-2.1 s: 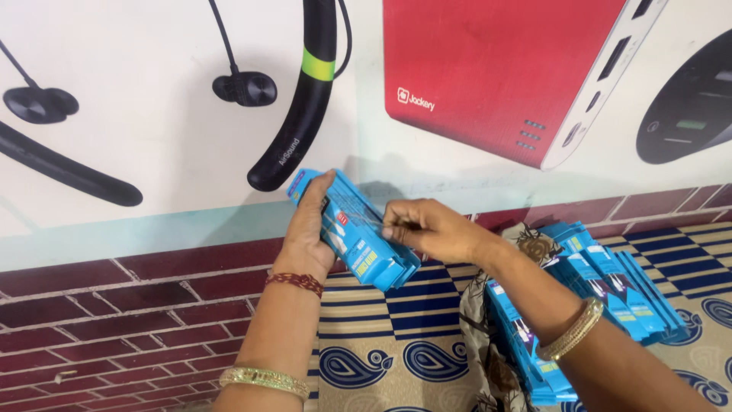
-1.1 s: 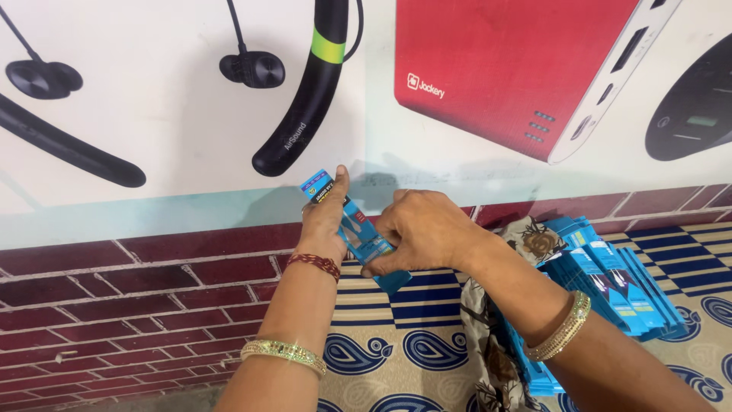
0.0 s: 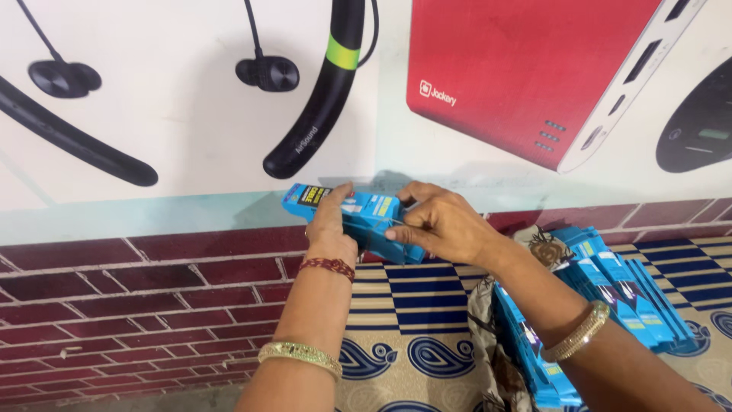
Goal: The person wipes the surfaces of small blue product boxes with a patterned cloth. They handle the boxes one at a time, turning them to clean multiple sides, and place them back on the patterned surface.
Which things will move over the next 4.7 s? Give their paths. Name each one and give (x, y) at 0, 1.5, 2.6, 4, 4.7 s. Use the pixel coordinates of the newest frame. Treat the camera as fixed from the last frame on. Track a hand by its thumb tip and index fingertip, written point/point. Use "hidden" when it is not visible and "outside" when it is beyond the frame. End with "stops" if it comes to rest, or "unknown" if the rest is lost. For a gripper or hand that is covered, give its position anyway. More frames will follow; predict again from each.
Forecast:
blue cable box: (345, 207) (398, 288) (409, 264) (374, 220) (372, 243)
bunch of flat blue cable boxes: (383, 240) (378, 293) (426, 333) stops
brown patterned cloth: (486, 311) (486, 311) (484, 296) (419, 196) (421, 200)
left hand: (349, 185)/(347, 194) (382, 255)/(383, 257) (436, 248)/(422, 243) (396, 187)/(390, 187) (350, 187)/(382, 199)
right hand: (389, 241)/(421, 241) (433, 273)/(431, 272) (459, 233)/(453, 218) (441, 165)/(429, 157) (413, 193)/(411, 166)

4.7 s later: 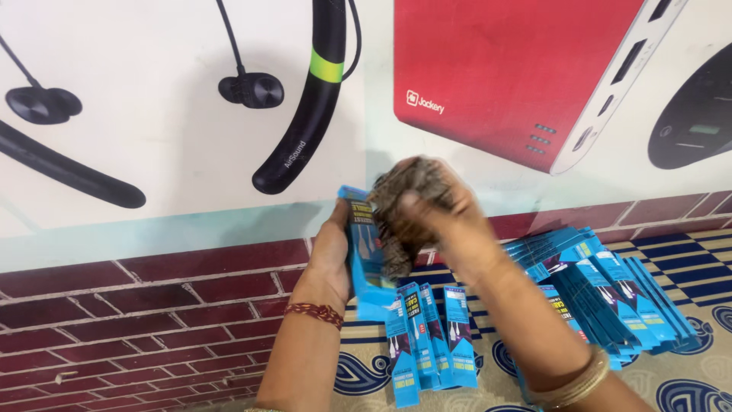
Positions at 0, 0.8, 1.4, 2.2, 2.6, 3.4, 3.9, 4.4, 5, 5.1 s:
blue cable box: (367, 252) (346, 247) (355, 254) (345, 264) (323, 241) (318, 250) (301, 246) (306, 232) (293, 232) (297, 265)
brown patterned cloth: (406, 212) (369, 241) (371, 216) (361, 224) (319, 269) (295, 211) (272, 237) (264, 256) (243, 267) (238, 265)
left hand: (343, 195)/(376, 206) (333, 192)/(354, 198) (341, 203)/(362, 200) (337, 206)/(357, 212) (303, 190)/(324, 195) (309, 185)/(328, 194) (289, 174)/(307, 179) (292, 179)/(313, 184) (280, 195)/(301, 205) (279, 196)/(302, 195)
right hand: (405, 201)/(402, 173) (368, 260)/(348, 222) (365, 233)/(367, 193) (352, 238)/(353, 198) (324, 293)/(314, 244) (311, 226)/(318, 194) (282, 249)/(283, 207) (279, 273)/(275, 225) (280, 277)/(259, 228) (281, 275)/(254, 229)

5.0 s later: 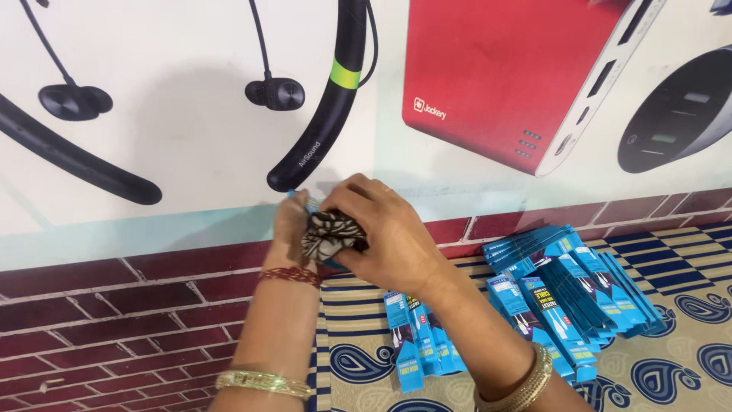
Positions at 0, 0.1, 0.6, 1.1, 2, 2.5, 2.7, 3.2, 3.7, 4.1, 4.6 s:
blue cable box: (312, 223) (317, 253) (310, 224) (306, 219) (322, 226) (309, 217) (307, 215) (352, 212) (351, 216) (375, 232) (370, 226)
brown patterned cloth: (332, 233) (325, 233) (348, 215) (338, 215) (370, 204) (364, 209) (348, 218) (362, 217) (363, 216) (389, 169) (393, 178)
left hand: (302, 188)/(318, 198) (301, 189)/(320, 189) (293, 190)/(310, 198) (291, 202)/(304, 207) (291, 197)/(304, 199) (277, 186)/(290, 191) (282, 188)/(295, 194) (332, 187)/(331, 174) (339, 189)/(357, 179) (368, 200)/(380, 198) (372, 184)/(381, 200)
right hand: (337, 251)/(324, 207) (337, 249)/(320, 208) (357, 238)/(344, 192) (346, 239)/(338, 189) (362, 229)/(362, 183) (364, 232)/(358, 184) (344, 246)/(340, 196) (376, 241)/(356, 202) (375, 239)/(363, 203) (390, 181)/(395, 163) (395, 194)/(388, 165)

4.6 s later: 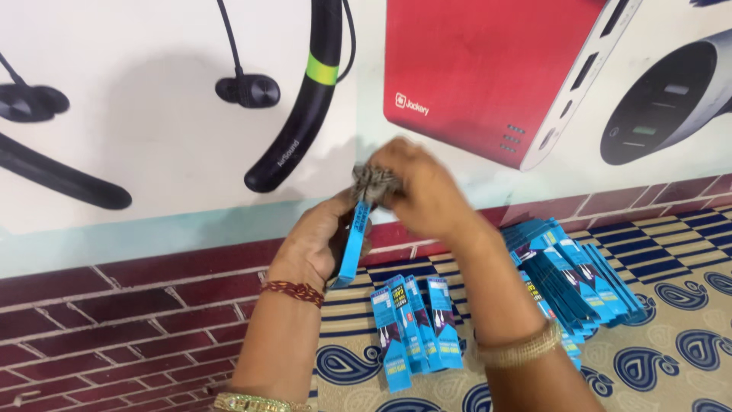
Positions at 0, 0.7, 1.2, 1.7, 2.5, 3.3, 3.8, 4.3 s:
blue cable box: (356, 231) (332, 226) (326, 229) (303, 205) (314, 217) (313, 218) (319, 218) (321, 221)
brown patterned cloth: (375, 183) (342, 167) (332, 192) (309, 241) (316, 226) (309, 230) (314, 249) (330, 185)
left hand: (356, 189)/(366, 205) (324, 190)/(337, 197) (326, 194)/(340, 198) (292, 181)/(317, 184) (301, 186)/(323, 189) (291, 193)/(311, 182) (312, 197)/(328, 172) (309, 186)/(329, 186)
right hand: (378, 199)/(370, 170) (336, 185)/(333, 153) (328, 208)/(321, 173) (310, 264)/(299, 233) (315, 245)/(300, 206) (312, 249)/(297, 212) (321, 270)/(300, 235) (322, 209)/(315, 171)

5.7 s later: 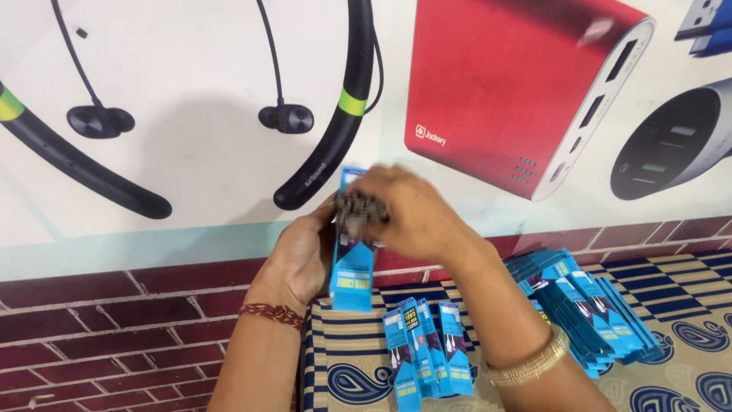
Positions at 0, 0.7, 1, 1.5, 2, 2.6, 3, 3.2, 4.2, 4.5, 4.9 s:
blue cable box: (355, 243) (334, 219) (338, 237) (323, 223) (332, 231) (334, 228) (321, 225) (320, 228) (319, 235) (321, 231) (325, 238)
brown patterned cloth: (360, 213) (335, 236) (339, 171) (342, 255) (338, 218) (344, 166) (331, 253) (343, 236) (315, 230) (331, 250) (327, 212)
left hand: (335, 201)/(361, 188) (313, 195)/(331, 175) (311, 188)/(333, 185) (303, 192)/(317, 182) (309, 190)/(328, 183) (313, 184)/(331, 184) (300, 195)/(317, 198) (298, 183)/(316, 188) (288, 191)/(307, 191) (298, 200)/(321, 197) (302, 191)/(324, 190)
right hand: (361, 231)/(348, 193) (332, 256)/(321, 215) (327, 185)/(340, 150) (333, 283)/(326, 246) (328, 238)/(331, 202) (329, 183)/(339, 148) (337, 277)/(319, 244) (344, 254)/(328, 226) (325, 249)/(305, 217) (330, 271)/(311, 245) (324, 228)/(313, 196)

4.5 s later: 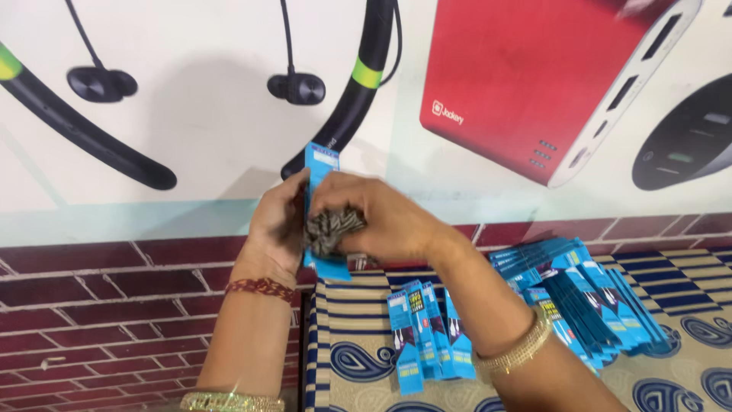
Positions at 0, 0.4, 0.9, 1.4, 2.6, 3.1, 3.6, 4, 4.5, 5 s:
blue cable box: (325, 211) (328, 218) (330, 222) (320, 215) (327, 235) (317, 233) (320, 236) (316, 227) (318, 228) (312, 236)
brown patterned cloth: (334, 230) (331, 190) (322, 191) (341, 199) (330, 229) (323, 229) (323, 236) (321, 242) (321, 213) (330, 178)
left hand: (302, 177)/(325, 175) (306, 168)/(329, 168) (300, 165)/(323, 168) (297, 164)/(320, 168) (284, 171)/(319, 175) (292, 162)/(325, 167) (284, 163)/(315, 166) (276, 167)/(307, 175) (282, 160)/(324, 162) (301, 161)/(328, 179)
right hand: (332, 252)/(314, 224) (327, 207)/(317, 172) (326, 210)/(315, 176) (338, 217)/(332, 185) (343, 245)/(317, 219) (328, 246)/(313, 220) (329, 254)/(314, 230) (324, 264)/(308, 240) (323, 232)/(312, 203) (327, 190)/(325, 161)

